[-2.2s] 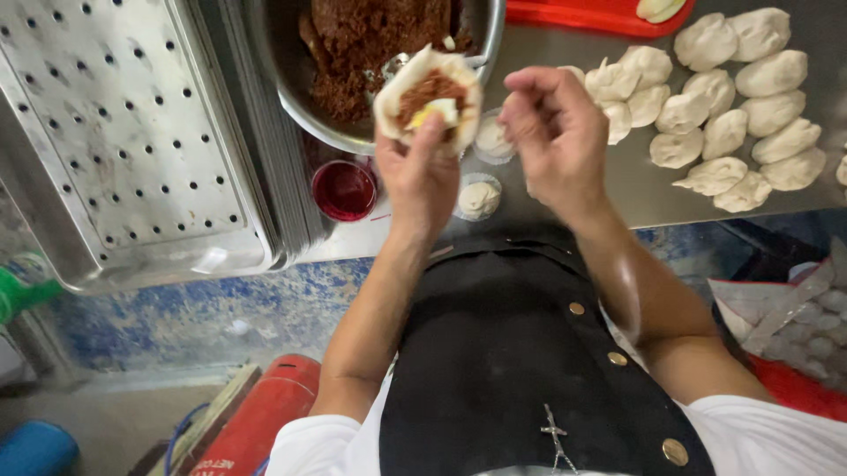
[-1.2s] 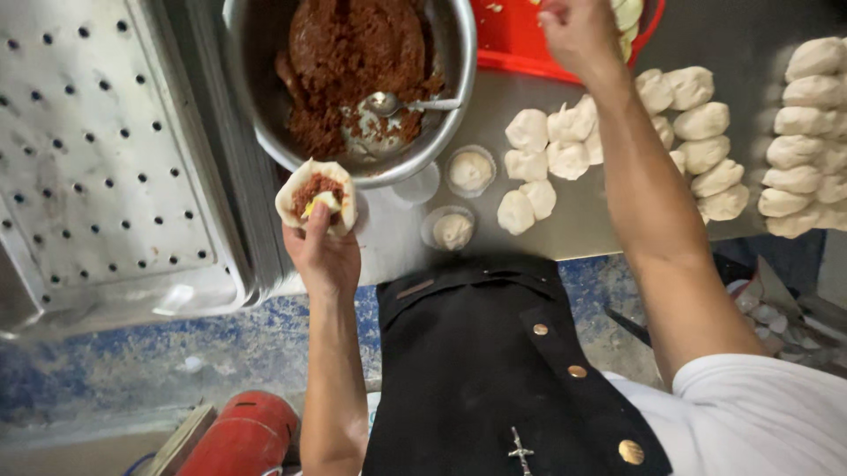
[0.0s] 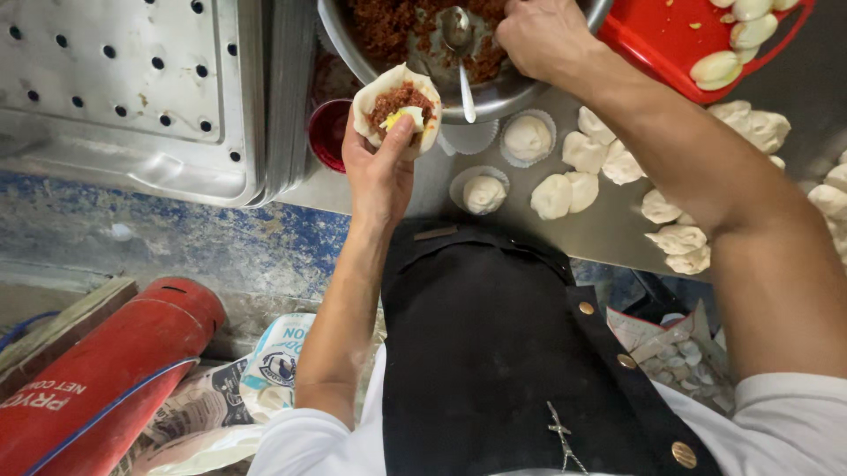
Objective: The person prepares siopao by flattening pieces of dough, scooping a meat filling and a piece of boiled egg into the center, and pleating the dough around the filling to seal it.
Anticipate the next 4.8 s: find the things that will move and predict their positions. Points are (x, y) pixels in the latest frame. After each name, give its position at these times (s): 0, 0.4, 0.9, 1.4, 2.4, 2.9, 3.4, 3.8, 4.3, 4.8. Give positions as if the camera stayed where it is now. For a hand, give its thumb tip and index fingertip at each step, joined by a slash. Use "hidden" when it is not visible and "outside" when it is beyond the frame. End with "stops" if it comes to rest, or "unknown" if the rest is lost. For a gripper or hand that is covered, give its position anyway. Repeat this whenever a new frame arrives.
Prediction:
dough wrapper with meat and egg filling: (397, 110) (404, 112) (423, 105) (420, 104) (426, 109) (433, 110) (415, 85) (387, 98) (407, 107) (441, 90)
small bit of egg white: hidden hidden hidden hidden (492, 98) (493, 86) (497, 54) (493, 44) hidden hidden
left hand: (406, 118)/(392, 84) (413, 120)/(399, 85) (435, 113)/(423, 73) (432, 114)/(418, 75) (437, 117)/(428, 82) (445, 117)/(438, 83) (425, 96)/(421, 59) (394, 106)/(387, 74) (415, 115)/(408, 81) (455, 102)/(452, 59)
right hand: (520, 43)/(517, 40) (512, 50)/(518, 51) (529, 38)/(517, 36) (529, 41)/(519, 45) (501, 106)/(498, 91) (504, 92)/(498, 81) (541, 20)/(548, 18) (502, 46)/(499, 33) (506, 46)/(504, 40) (466, 80)/(453, 71)

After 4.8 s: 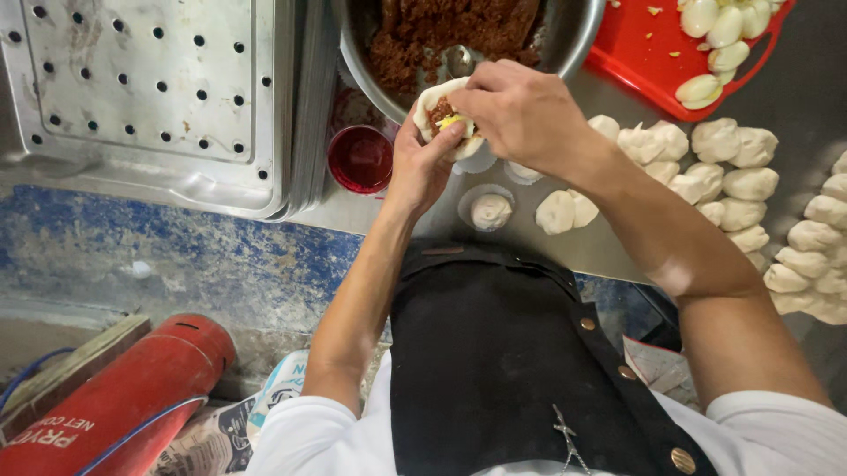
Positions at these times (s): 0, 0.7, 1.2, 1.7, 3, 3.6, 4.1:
dough wrapper with meat and egg filling: (445, 116) (434, 125) (453, 131) (463, 134) (538, 160) (541, 171) (540, 181)
small bit of egg white: hidden (437, 113) (455, 118) (463, 120) (539, 157) (548, 166) hidden
left hand: (459, 126)/(453, 90) (442, 132)/(438, 98) (459, 139)/(455, 105) (468, 143)/(467, 109) (542, 179)/(539, 128) (553, 183)/(556, 149) (539, 188)/(557, 162)
right hand: (468, 105)/(457, 98) (548, 105)/(546, 86) (578, 138)/(572, 67) (543, 105)/(552, 114) (574, 177)/(575, 146) (566, 181)/(578, 165) (550, 199)/(552, 177)

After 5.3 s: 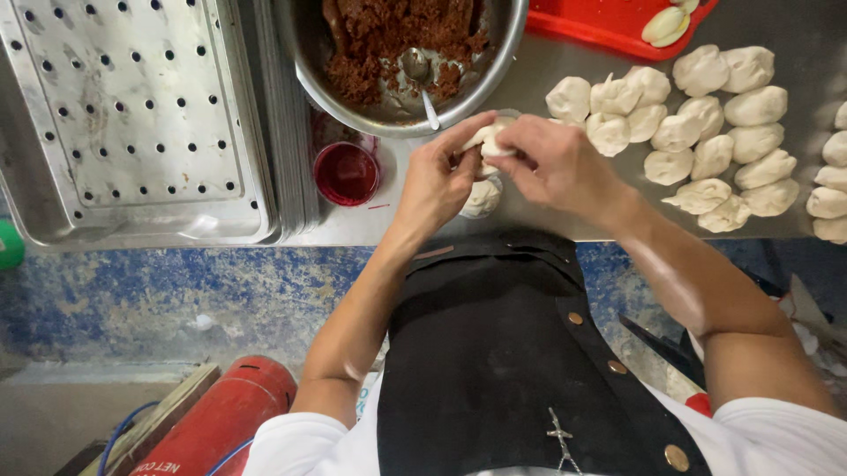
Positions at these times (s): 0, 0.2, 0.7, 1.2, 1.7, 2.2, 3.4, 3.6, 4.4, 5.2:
dough wrapper with meat and egg filling: (488, 143) (483, 133) (485, 123) (484, 132) (515, 145) (506, 159) (506, 132) (507, 137) (504, 155) (474, 142)
left hand: (480, 146)/(493, 106) (473, 150)/(482, 100) (449, 116)/(461, 72) (467, 148)/(472, 94) (479, 142)/(507, 113) (481, 128)/(505, 127) (463, 109)/(491, 87) (466, 111)/(490, 83) (465, 87)/(506, 130) (396, 156)/(405, 151)
right hand: (492, 154)/(500, 142) (494, 155)/(494, 132) (489, 146)/(495, 126) (509, 137)/(509, 121) (519, 145)/(519, 126) (505, 162)/(508, 146) (507, 142)/(516, 130) (514, 145)/(520, 137) (496, 157)/(487, 132) (467, 162)/(471, 128)

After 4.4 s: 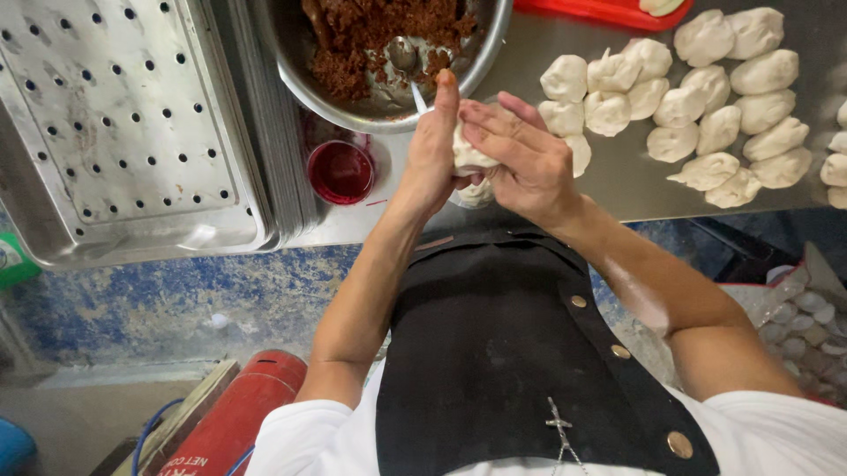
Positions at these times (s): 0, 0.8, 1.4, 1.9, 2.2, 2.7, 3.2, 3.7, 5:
dough wrapper with meat and egg filling: (472, 147) (460, 135) (427, 157) (604, 168) (668, 190) stops
metal spoon: (408, 69) (408, 69) (408, 69) (408, 69) (408, 69) (408, 69) (408, 69) (408, 69) (387, 44)
white paper liner: hidden (434, 122) (419, 170) (596, 167) (668, 206) stops
piece of white dough: (574, 155) (574, 155) (574, 155) (574, 155) (598, 164) (747, 163) (635, 157) (508, 137) (357, 170)
left hand: (437, 80)/(487, 119) (386, 155)/(398, 149) (381, 138)/(412, 126) (364, 168)/(364, 163) (468, 180)/(481, 179) (543, 150)/(548, 162) (548, 46)/(639, 6) (443, 41)/outside (355, 171)/(362, 157)
right hand: (476, 148)/(462, 124) (456, 155)/(457, 120) (429, 168)/(422, 142) (580, 169)/(623, 146) (579, 177)/(607, 158) (699, 180)/(722, 166) (582, 123)/(656, 68) (549, 104)/outside (423, 52)/(420, 43)

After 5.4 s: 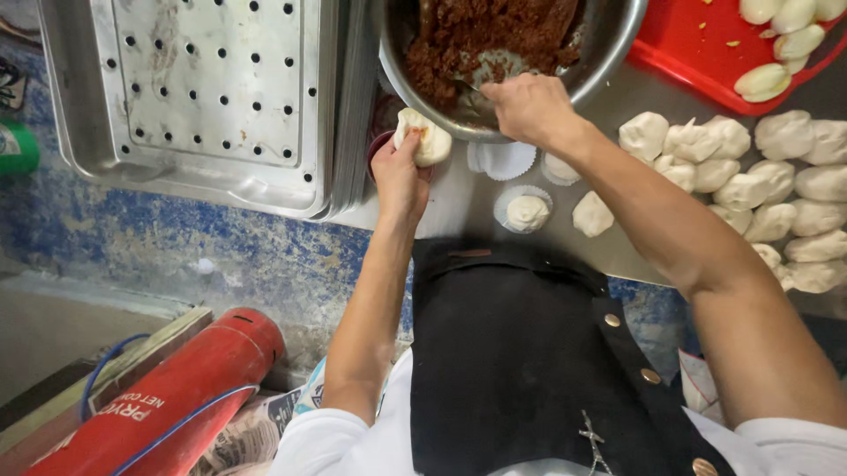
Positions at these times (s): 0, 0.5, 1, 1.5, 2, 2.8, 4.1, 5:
metal spoon: (470, 90) (455, 69) (472, 83) (491, 88) (460, 99) (521, 113) (517, 97) (517, 97)
piece of white dough: (422, 136) (422, 128) (418, 133) (388, 82) (404, 137) (441, 109) (477, 139) (505, 152)
white boiled egg piece: hidden hidden hidden hidden hidden hidden (755, 114) (695, 102)
left hand: (413, 128)/(422, 120) (413, 121)/(420, 111) (401, 125)/(415, 115) (355, 72)/(380, 62) (385, 124)/(394, 113) (420, 100)/(433, 87) (446, 118)/(461, 108) (476, 140)/(483, 126)
right hand: (505, 98)/(488, 93) (477, 83)/(469, 79) (518, 98)/(500, 87) (530, 116)/(520, 98) (494, 114)/(482, 108) (548, 159)/(545, 131) (657, 119)/(655, 116) (684, 110)/(711, 103)

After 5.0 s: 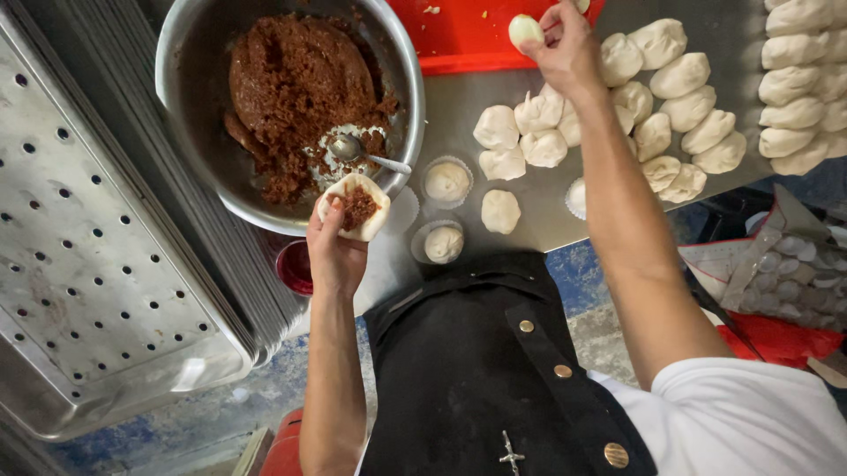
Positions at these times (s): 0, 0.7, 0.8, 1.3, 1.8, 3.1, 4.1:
piece of white dough: (355, 206) (352, 205) (352, 205) (384, 180) (378, 179) (377, 175) (408, 199)
boiled egg wedge with yolk: (531, 29) (511, 6) (508, 6) (484, 80) (383, 187) (370, 185) (399, 194)
white boiled egg piece: (523, 33) (489, 28) (489, 28) hidden hidden hidden hidden
left hand: (335, 205)/(340, 185) (334, 203)/(339, 182) (336, 203)/(341, 180) (366, 191)/(370, 153) (377, 193)/(370, 153) (383, 197)/(355, 162) (411, 206)/(412, 167)
right hand: (522, 43)/(542, 22) (510, 2)/outside (506, 10)/(520, 2) (500, 90)/(492, 83) (402, 195)/(384, 176) (409, 192)/(417, 159) (429, 200)/(425, 180)

